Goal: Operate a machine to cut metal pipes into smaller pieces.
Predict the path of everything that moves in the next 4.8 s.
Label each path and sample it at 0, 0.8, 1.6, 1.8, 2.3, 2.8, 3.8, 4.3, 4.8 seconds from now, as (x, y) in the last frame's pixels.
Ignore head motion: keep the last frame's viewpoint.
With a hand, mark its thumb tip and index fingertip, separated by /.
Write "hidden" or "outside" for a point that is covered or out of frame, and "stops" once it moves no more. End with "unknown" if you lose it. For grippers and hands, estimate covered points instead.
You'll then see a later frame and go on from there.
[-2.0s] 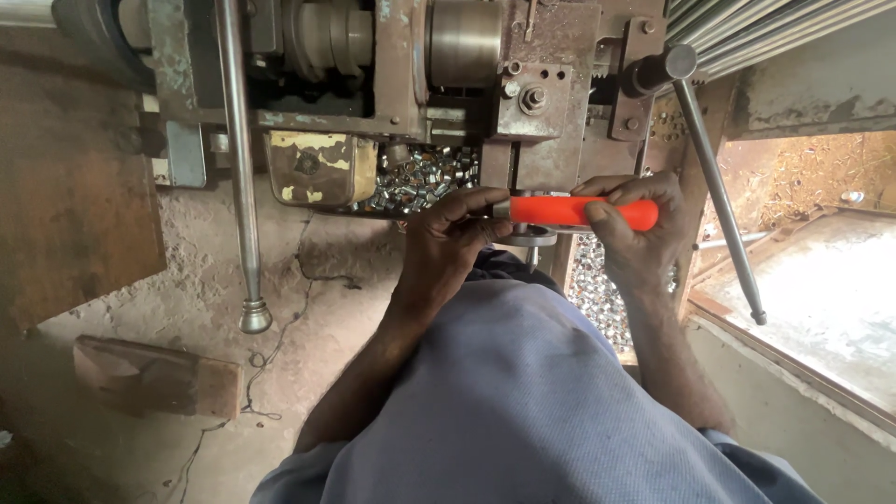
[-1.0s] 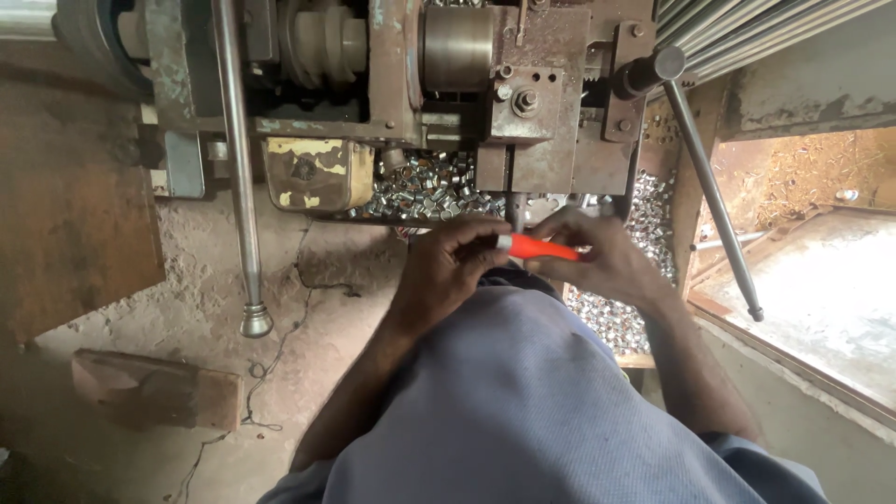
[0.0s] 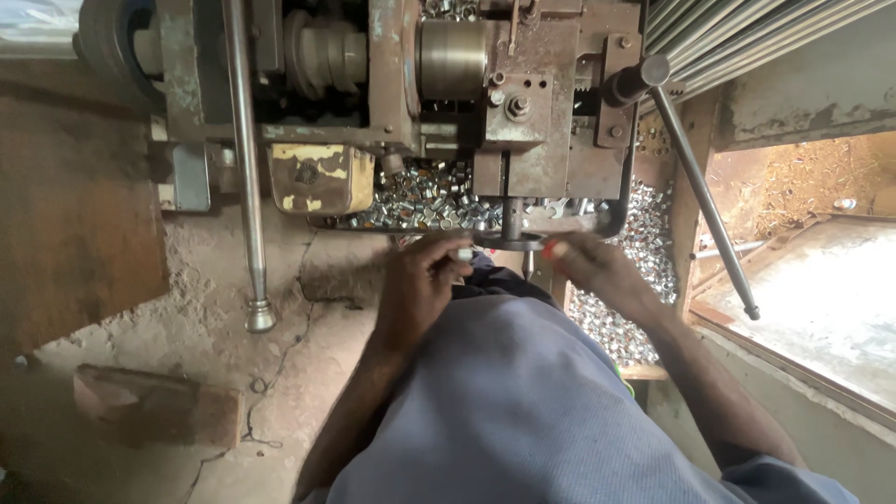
orange plastic handle: (554, 249) (580, 278) (547, 213) stops
long steel lever with end knob: (246, 147) (246, 147) (246, 147) (246, 147) (246, 147) (246, 147) (238, 145) (219, 145) (273, 84)
left hand: (466, 262)/(470, 239) (444, 221)/(446, 215) (376, 346)/(380, 344) (370, 344)/(377, 339) (337, 348)/(350, 333) (223, 313)/(242, 274) (332, 216)/(215, 165) (318, 209)/(207, 166) (339, 222)/(256, 182)
right hand: (554, 256)/(547, 246) (578, 254)/(575, 233) (594, 245)/(600, 236) (583, 296)/(592, 295) (584, 300)/(581, 313) (657, 233)/(629, 242) (679, 163)/(680, 171) (684, 149)/(691, 158) (722, 156)/(732, 180)

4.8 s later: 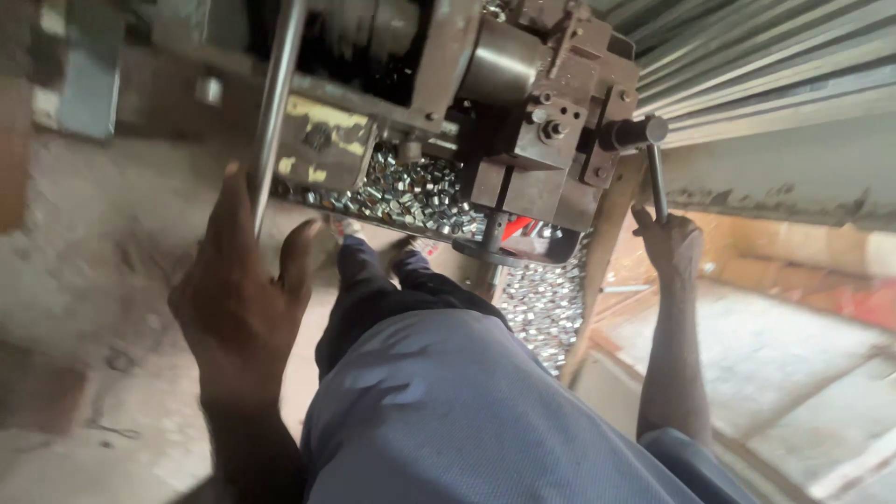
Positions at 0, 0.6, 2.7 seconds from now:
long steel lever with end knob: (280, 77) (209, 156) (171, 126)
left hand: (313, 226)/(232, 172) (38, 349)/(71, 334) (35, 290)/(8, 266)
right hand: (636, 208)/(641, 230) (627, 212)/(647, 223) outside

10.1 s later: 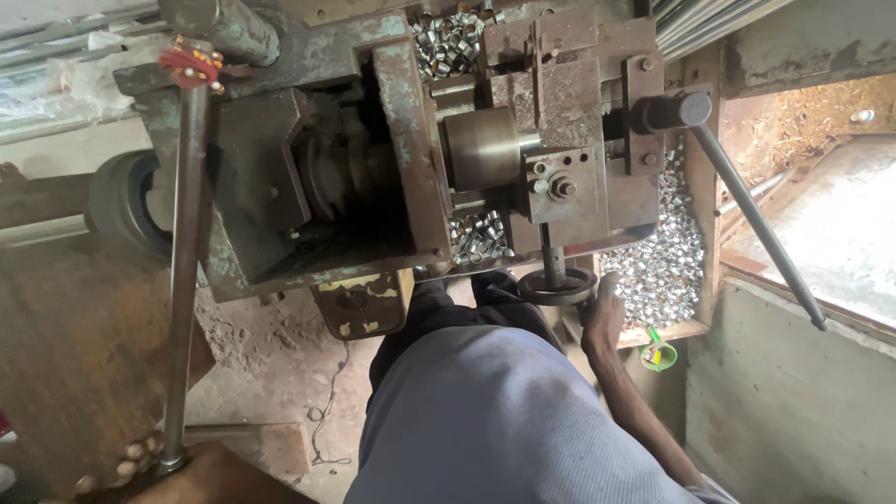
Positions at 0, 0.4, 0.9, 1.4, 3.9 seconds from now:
right hand: (615, 277)/(579, 301) (571, 296)/(552, 307) (554, 320)/(545, 317) (529, 305)/(528, 300) (545, 306)/(538, 308)

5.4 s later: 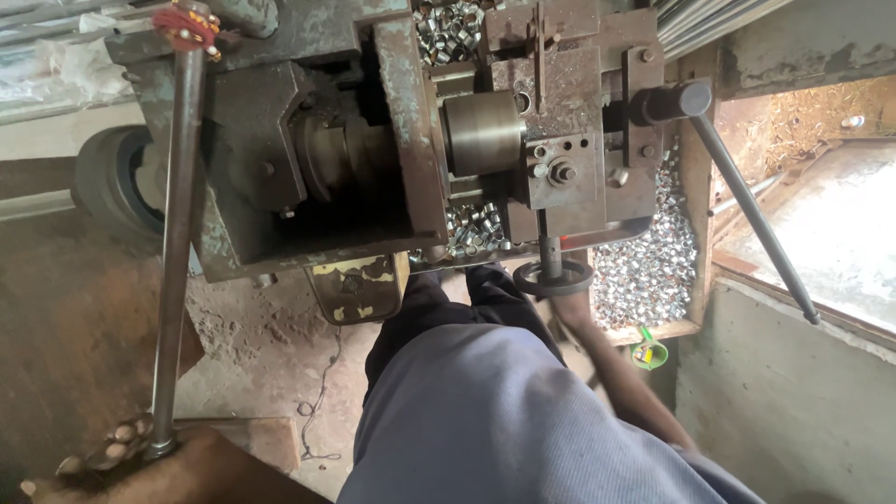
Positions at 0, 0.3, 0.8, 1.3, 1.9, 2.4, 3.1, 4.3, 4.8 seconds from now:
long steel lever with end knob: (175, 245) (186, 241) (193, 235) (177, 231) (194, 229) (195, 231) (186, 237) (198, 228) (213, 225)
left hand: (74, 467)/(15, 480) (123, 439)/(39, 474) (115, 437)/(32, 456) (110, 451)/(23, 468) (123, 424)/(35, 450) (123, 427)/(49, 451) (99, 439)/(21, 455) (117, 428)/(38, 450) (134, 409)/(73, 435)
right hand: (541, 287)/(537, 280) (531, 304)/(525, 300) (549, 307)/(536, 305) (581, 280)/(557, 297) (611, 276)/(580, 302) (577, 301)/(564, 300) (564, 300)/(550, 305) (533, 287)/(535, 286) (532, 297)/(525, 299)

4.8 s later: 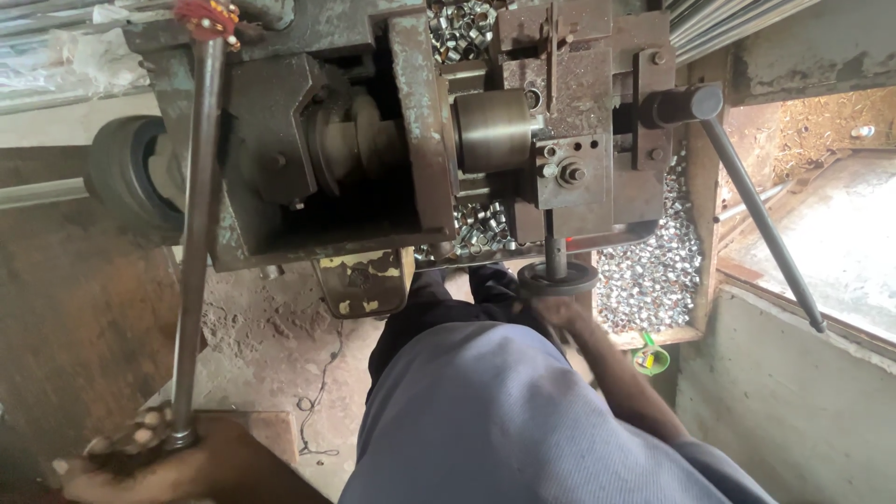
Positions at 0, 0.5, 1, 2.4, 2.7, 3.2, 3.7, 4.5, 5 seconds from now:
long steel lever with end knob: (196, 238) (176, 243) (173, 243) (158, 259) (165, 254) (172, 249) (181, 240) (186, 257) (176, 253)
left hand: (124, 428)/(62, 458) (103, 455)/(19, 476) (96, 450)/(21, 468) (86, 481)/(6, 488) (55, 477)/(34, 455) (91, 466)/(28, 464) (63, 478)/(41, 444) (119, 479)/(54, 494) (42, 494)/(74, 456)
right hand: (529, 292)/(523, 294) (561, 297)/(559, 283) (592, 274)/(563, 292) (513, 286)/(515, 281) (558, 299)/(552, 289) (606, 278)/(566, 293) (575, 283)/(558, 290) (541, 284)/(530, 280) (531, 297)/(533, 290)

